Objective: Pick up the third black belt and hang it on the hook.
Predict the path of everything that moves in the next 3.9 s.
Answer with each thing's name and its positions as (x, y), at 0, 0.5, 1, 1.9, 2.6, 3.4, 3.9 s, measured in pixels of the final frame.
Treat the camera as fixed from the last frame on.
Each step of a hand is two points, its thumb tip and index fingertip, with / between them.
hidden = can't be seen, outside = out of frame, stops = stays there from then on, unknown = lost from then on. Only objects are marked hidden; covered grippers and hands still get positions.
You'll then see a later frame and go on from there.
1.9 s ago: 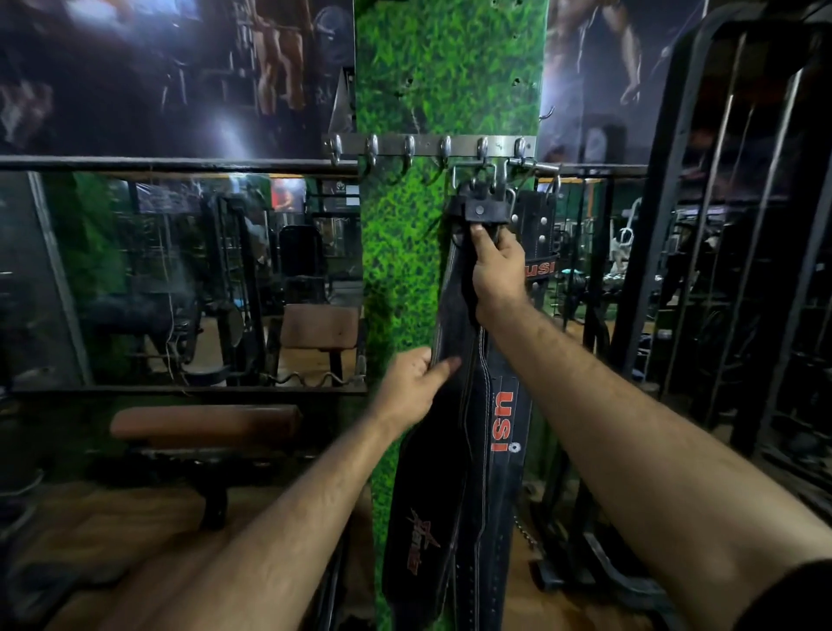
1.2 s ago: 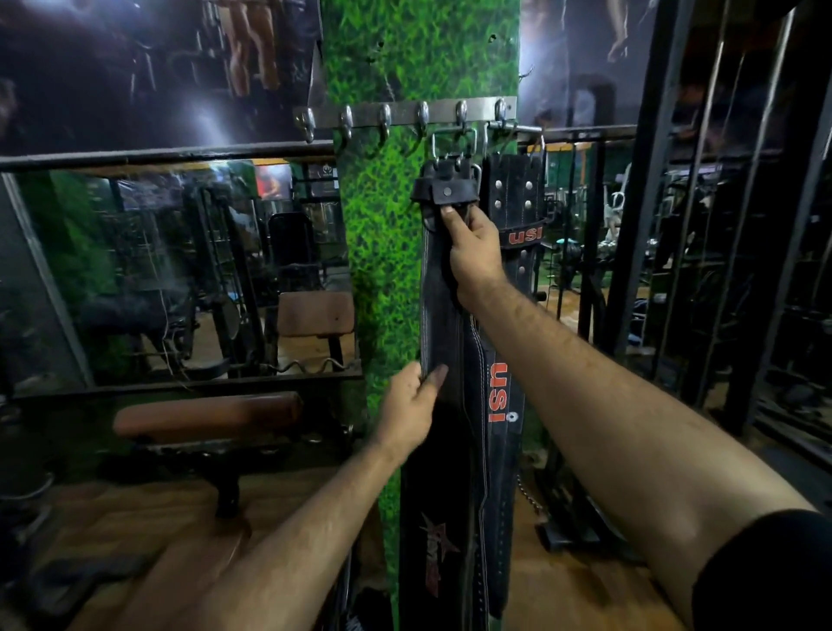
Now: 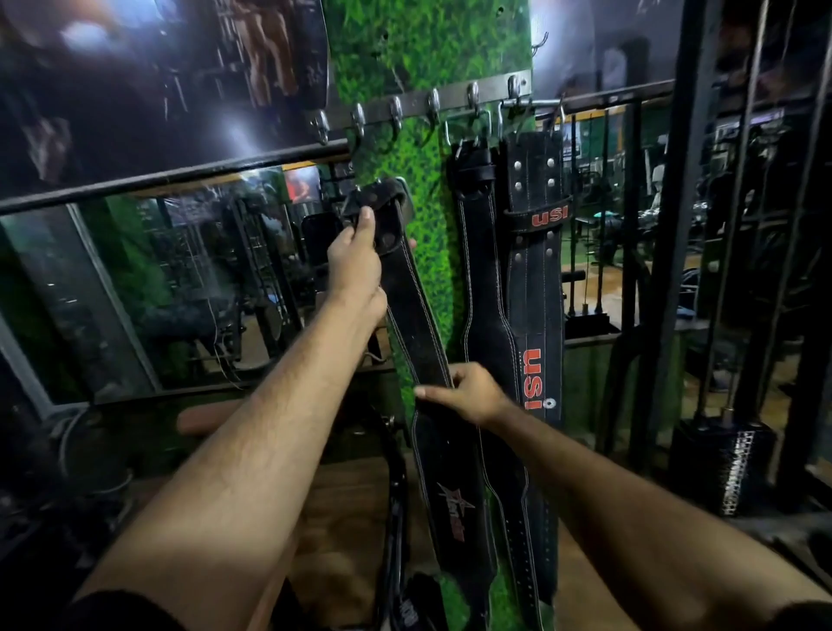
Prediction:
black leather belt with red Tenstar logo: (445, 440) (452, 479) (433, 485) (447, 441) (446, 379) (468, 386) (488, 399)
left hand: (372, 214)/(389, 221) (384, 249)/(398, 257) (396, 280)/(391, 287) (388, 228)/(400, 235) (401, 125)/(415, 140) (430, 206)/(432, 201) (462, 343)/(467, 349)
right hand: (413, 394)/(433, 401) (419, 439)/(435, 431) (421, 273)/(423, 288) (420, 232)/(436, 196) (429, 127)/(452, 105) (447, 208)/(450, 201) (465, 344)/(475, 356)

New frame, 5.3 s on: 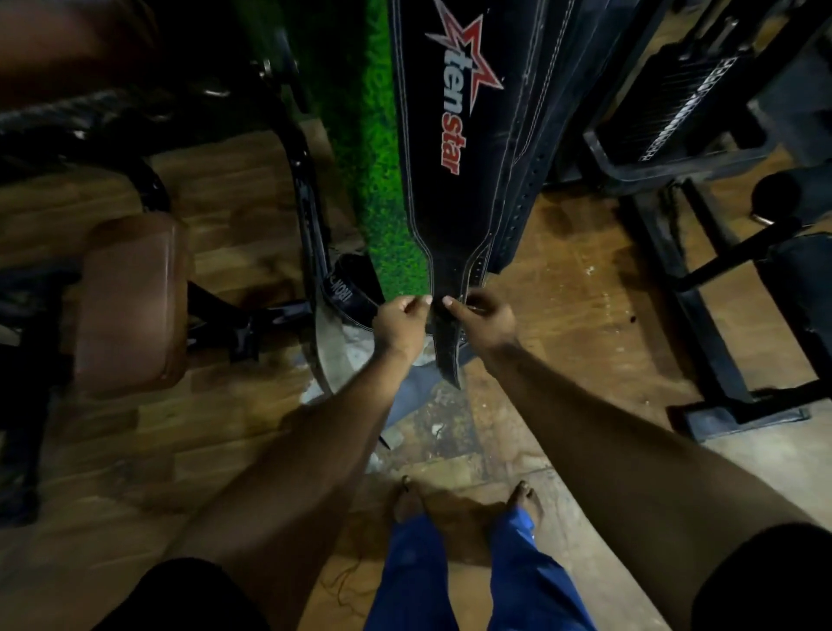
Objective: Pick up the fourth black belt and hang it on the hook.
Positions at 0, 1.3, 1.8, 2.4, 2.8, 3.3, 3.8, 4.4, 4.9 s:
black leather Iron Blast belt: (351, 289) (372, 318) (375, 324) (417, 324) (438, 284) (623, 462) outside hidden hidden
left hand: (429, 298)/(429, 306) (401, 340)/(399, 334) (407, 340)/(401, 340) (417, 296)/(407, 290) (416, 222)/(404, 229) (493, 8)/(531, 41) unknown
right hand: (442, 300)/(456, 311) (415, 337)/(405, 343) (421, 348)/(408, 355) (428, 307)/(411, 313) (442, 225)/(425, 244) (544, 75)/(497, 85) unknown

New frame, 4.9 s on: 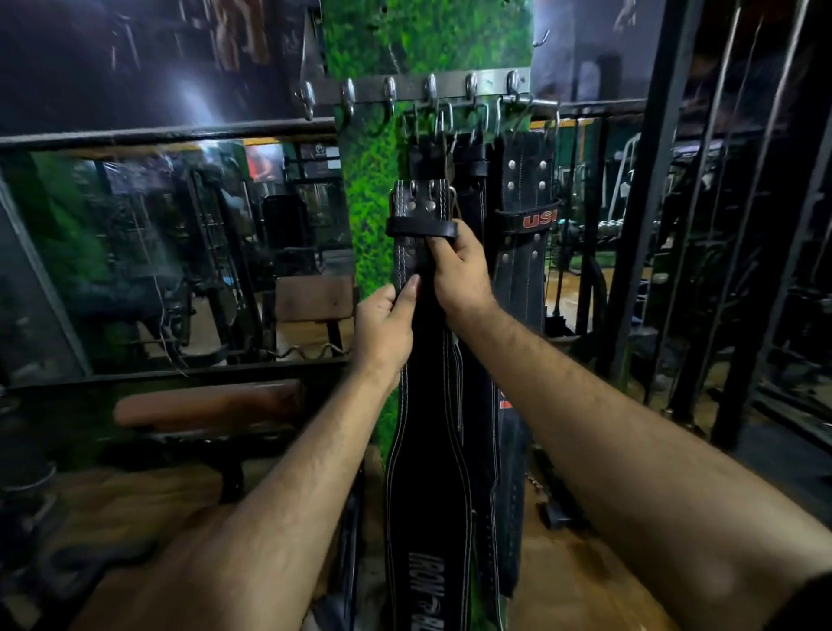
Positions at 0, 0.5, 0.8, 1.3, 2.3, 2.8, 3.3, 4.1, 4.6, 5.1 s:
black leather Iron Blast belt: (429, 481) (439, 482) (441, 459) (429, 485) (450, 484) (449, 495) (417, 504) (406, 472) (432, 425) (401, 387)
left hand: (415, 280)/(420, 307) (430, 306)/(430, 321) (454, 377)/(446, 396) (414, 349)/(426, 354) (423, 305)/(429, 318) (404, 297)/(417, 304) (396, 311)/(402, 297) (367, 269)/(378, 283) (373, 161)/(384, 201) (372, 110)/(369, 138)
right hand: (429, 238)/(424, 239) (451, 269)/(443, 265) (464, 264)/(459, 260) (439, 292)/(434, 288) (448, 399)/(462, 410) (447, 479)/(470, 471) (419, 277)/(420, 300) (381, 291)/(401, 307) (403, 180)/(419, 211) (393, 128)/(410, 145)

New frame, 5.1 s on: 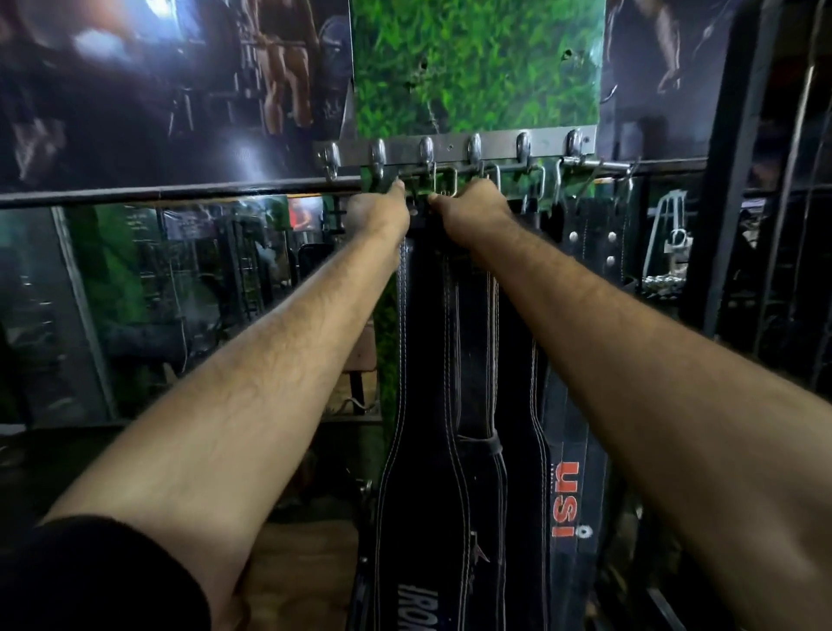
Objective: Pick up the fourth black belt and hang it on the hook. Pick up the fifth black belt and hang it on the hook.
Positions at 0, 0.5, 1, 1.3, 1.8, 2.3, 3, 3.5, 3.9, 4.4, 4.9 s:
black leather Iron Blast belt: (422, 494) (443, 488) (447, 505) (444, 506) (454, 529) (460, 601) outside stops
left hand: (403, 172)/(399, 203) (422, 265)/(429, 274) (431, 384)/(416, 412) (428, 509)/(426, 492) outside outside outside outside outside outside outside
right hand: (427, 193)/(447, 211) (425, 303)/(426, 306) (425, 408)/(451, 430) (436, 529)/(437, 513) outside outside outside outside outside outside outside

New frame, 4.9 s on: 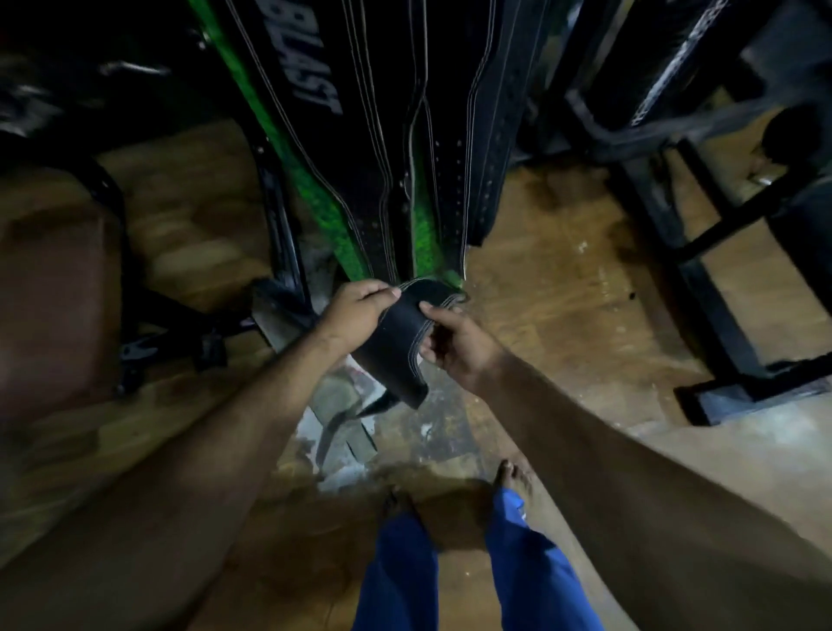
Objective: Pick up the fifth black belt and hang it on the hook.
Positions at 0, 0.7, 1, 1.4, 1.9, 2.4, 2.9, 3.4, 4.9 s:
wide plain black leather belt: (397, 345) (403, 347) (419, 179) (334, 47) (300, 14) outside outside outside outside
left hand: (398, 292)/(404, 301) outside unknown
right hand: (418, 308)/(424, 320) outside unknown

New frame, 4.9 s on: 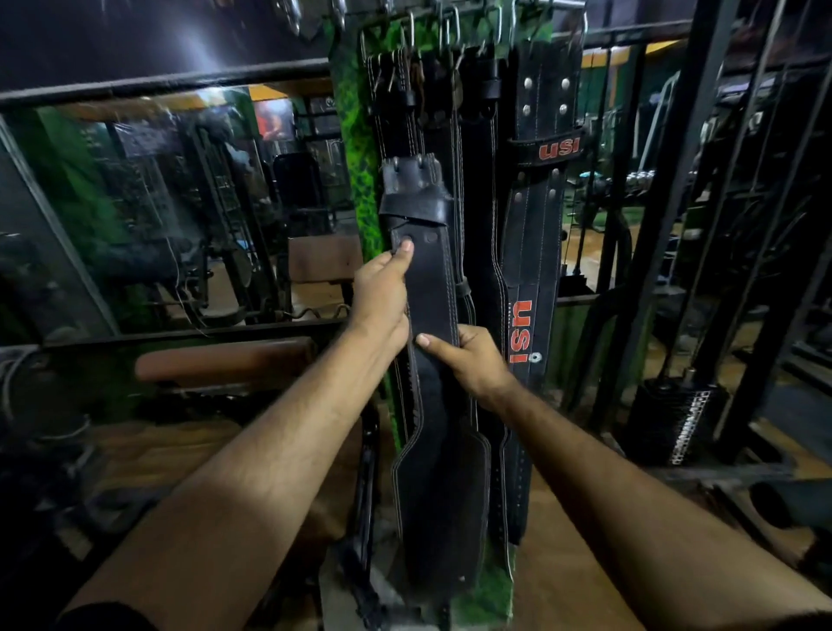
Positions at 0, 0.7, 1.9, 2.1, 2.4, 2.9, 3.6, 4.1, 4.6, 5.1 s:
wide plain black leather belt: (441, 436) (439, 412) (431, 460) (442, 480) (475, 477) (490, 475) (347, 406) (315, 312) (328, 307) (327, 325)
left hand: (415, 241)/(420, 251) (383, 212)/(395, 217) (411, 288)/(413, 288) (378, 283)/(388, 275) (401, 243)/(414, 258) (402, 276)/(410, 280) (330, 194)/(344, 202) (271, 54)/(283, 52) (283, 75)/(295, 86) (318, 172)/(301, 190)
right hand: (420, 344)/(419, 343) (417, 352)/(430, 363) (416, 239)/(410, 247) (416, 273)/(415, 272) (422, 292)/(414, 274) (426, 306)/(429, 294) (345, 206)/(351, 204) (300, 58)/(311, 76) (294, 83)/(309, 110) (318, 196)/(316, 205)

